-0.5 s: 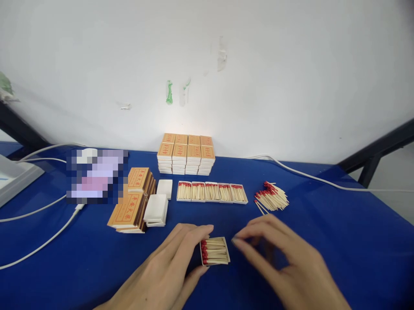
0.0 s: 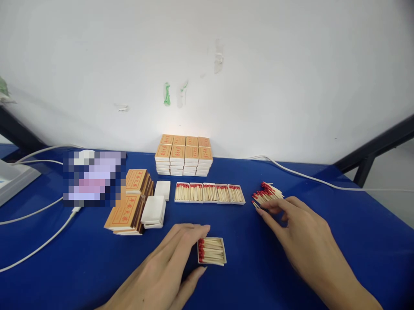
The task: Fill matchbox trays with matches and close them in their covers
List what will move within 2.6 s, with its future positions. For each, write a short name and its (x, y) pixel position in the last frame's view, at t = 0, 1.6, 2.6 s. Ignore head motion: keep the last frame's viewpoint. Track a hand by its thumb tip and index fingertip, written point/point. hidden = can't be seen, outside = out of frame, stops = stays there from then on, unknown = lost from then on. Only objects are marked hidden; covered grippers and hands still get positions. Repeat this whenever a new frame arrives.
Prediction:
white matchbox tray filled with red-tipped matches: (212, 251) (209, 247) (183, 219)
left hand: (194, 263)/(210, 232) (179, 246)/(201, 215) (223, 272)/(217, 268)
right hand: (261, 205)/(261, 210) (213, 270)/(207, 231) (189, 235)/(179, 212)

